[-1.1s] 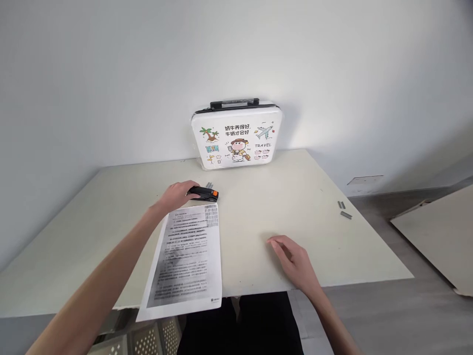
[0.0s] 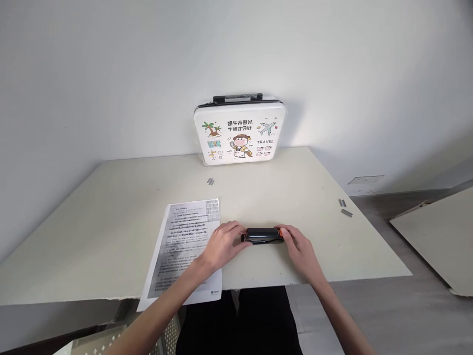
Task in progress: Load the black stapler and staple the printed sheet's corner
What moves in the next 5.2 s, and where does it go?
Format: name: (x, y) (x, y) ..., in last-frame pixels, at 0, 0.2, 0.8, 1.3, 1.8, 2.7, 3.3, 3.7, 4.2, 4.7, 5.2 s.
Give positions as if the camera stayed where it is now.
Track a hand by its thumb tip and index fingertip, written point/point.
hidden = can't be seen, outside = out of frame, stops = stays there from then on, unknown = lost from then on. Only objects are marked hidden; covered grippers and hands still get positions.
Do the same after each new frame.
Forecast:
strip of staples: (211, 182) (211, 182) (211, 182) (210, 184) (209, 188) (214, 222) (228, 232) (234, 237) stops
left hand: (250, 242)/(247, 236) (249, 240)/(245, 238) (232, 245)/(231, 235) (211, 185)/(207, 181) (209, 190)/(208, 187) (213, 219)/(219, 226) (229, 233)/(235, 233) (232, 238)/(235, 236) (231, 235)/(234, 235) (237, 237)/(236, 235) (231, 239)/(233, 236)
right hand: (284, 229)/(276, 230) (284, 230)/(275, 231) (268, 241)/(271, 230) (268, 241)/(270, 231) (268, 241)/(270, 231) (268, 242)/(271, 231) (269, 241)/(272, 231) stops

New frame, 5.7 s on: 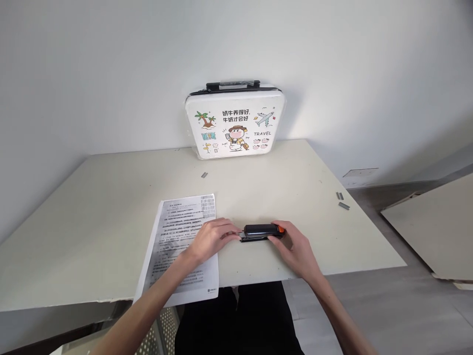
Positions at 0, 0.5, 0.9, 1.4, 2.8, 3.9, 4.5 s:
black stapler with orange button: (262, 232) (262, 230) (261, 231) (262, 232) (264, 235) (252, 232) (251, 233)
printed paper sheet: (182, 247) (182, 247) (182, 247) (182, 247) (214, 269) (224, 271) (224, 270)
left hand: (242, 236)/(242, 233) (249, 234)/(246, 233) (243, 236)/(240, 228) (193, 306)/(197, 264) (243, 252)/(244, 222) (251, 251)/(249, 217) (251, 251)/(249, 219)
right hand: (272, 236)/(271, 226) (273, 235)/(269, 226) (270, 236)/(269, 228) (270, 238)/(270, 229) (269, 222)/(266, 218) (241, 219)/(237, 218) (241, 220)/(237, 217)

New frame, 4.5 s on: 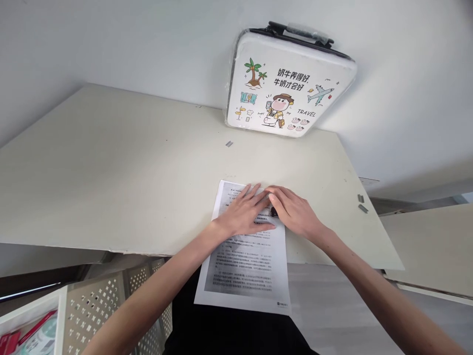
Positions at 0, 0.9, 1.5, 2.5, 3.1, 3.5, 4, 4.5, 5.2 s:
black stapler with orange button: (279, 211) (287, 214) (294, 217) (316, 216) (354, 235) (337, 230) (266, 206) (260, 202) (259, 210)
printed paper sheet: (245, 242) (245, 241) (229, 236) (227, 230) (301, 186) (312, 187) stops
left hand: (276, 229)/(275, 197) (275, 226)/(272, 195) (256, 219)/(255, 190) (206, 250)/(214, 215) (298, 204)/(291, 175) (287, 183)/(285, 171) (219, 198)/(221, 188) (216, 198)/(216, 188) (205, 196)/(210, 191)
right hand: (273, 196)/(263, 193) (266, 199)/(259, 188) (296, 224)/(297, 214) (315, 224)/(312, 218) (352, 246)/(352, 237) (336, 239)/(332, 233) (266, 213)/(265, 209) (279, 202)/(265, 196) (262, 216)/(260, 208)

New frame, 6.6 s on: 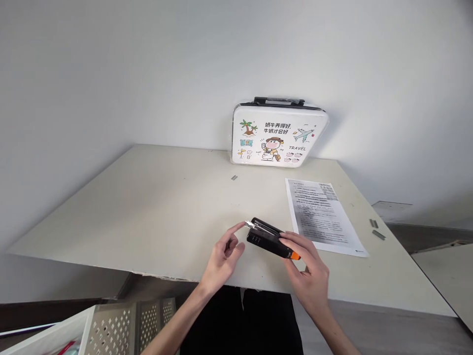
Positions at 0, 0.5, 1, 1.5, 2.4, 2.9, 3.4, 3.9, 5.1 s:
black stapler with orange button: (273, 241) (267, 223) (240, 195) (229, 186) (232, 178) stops
strip of staples: hidden hidden (205, 243) (207, 244) (362, 234) (382, 240) stops
left hand: (247, 246)/(246, 226) (219, 228)/(222, 227) (201, 230)/(204, 230) (199, 226)/(209, 225) (241, 218)/(242, 222) (239, 225)/(238, 226) (232, 226)/(233, 224) stops
right hand: (288, 254)/(279, 242) (272, 232)/(275, 222) (240, 199)/(244, 192) (233, 195)/(235, 184) (362, 237)/(363, 231) (381, 239)/(388, 232) (308, 246)/(301, 248) (308, 243)/(306, 252) (318, 200)/(321, 188)

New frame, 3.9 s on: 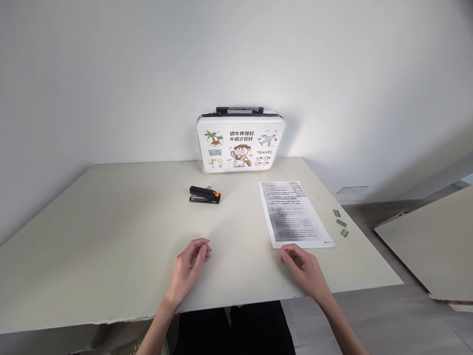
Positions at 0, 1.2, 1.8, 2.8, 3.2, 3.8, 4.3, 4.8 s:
black stapler with orange button: (205, 195) (205, 195) (205, 195) (204, 196) (224, 199) (273, 234) (279, 236) (281, 235)
printed paper sheet: (290, 212) (291, 212) (271, 244) (204, 268) (204, 268) (203, 265) (203, 255) (203, 255)
left hand: (206, 247)/(208, 245) (207, 247)/(209, 247) (209, 248)/(212, 248) (192, 261)/(193, 241) (191, 261)/(192, 241) (189, 257)/(192, 237) (217, 248)/(224, 234) (269, 239)/(267, 234)
right hand: (282, 251)/(281, 259) (290, 203)/(292, 189) (269, 228)/(270, 206) (212, 203)/(214, 189) (230, 203)/(231, 198) (284, 239)/(281, 230) (298, 232)/(288, 228) (298, 231)/(290, 228)

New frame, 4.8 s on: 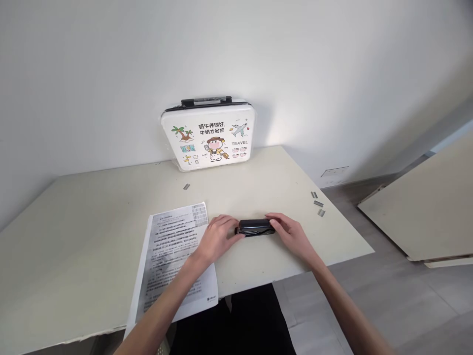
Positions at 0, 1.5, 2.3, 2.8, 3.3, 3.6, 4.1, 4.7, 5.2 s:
printed paper sheet: (176, 261) (176, 261) (176, 261) (176, 261) (176, 261) (176, 261) (176, 261) (178, 259) (192, 272)
strip of staples: (186, 186) (213, 216) (230, 230) (233, 231) (231, 231) hidden hidden hidden hidden
left hand: (244, 233)/(243, 228) (212, 213)/(217, 212) (232, 232)/(233, 229) (234, 232)/(235, 231) (228, 233)/(229, 232) (240, 233)/(238, 231) (249, 229)/(241, 231) (195, 206)/(191, 203) (206, 214)/(201, 212)
right hand: (272, 221)/(266, 218) (265, 230)/(262, 222) (266, 230)/(264, 223) (266, 230)/(264, 221) (266, 229)/(264, 221) (267, 228)/(264, 222) (267, 227)/(265, 222) (267, 229)/(265, 221) (265, 233)/(264, 224)

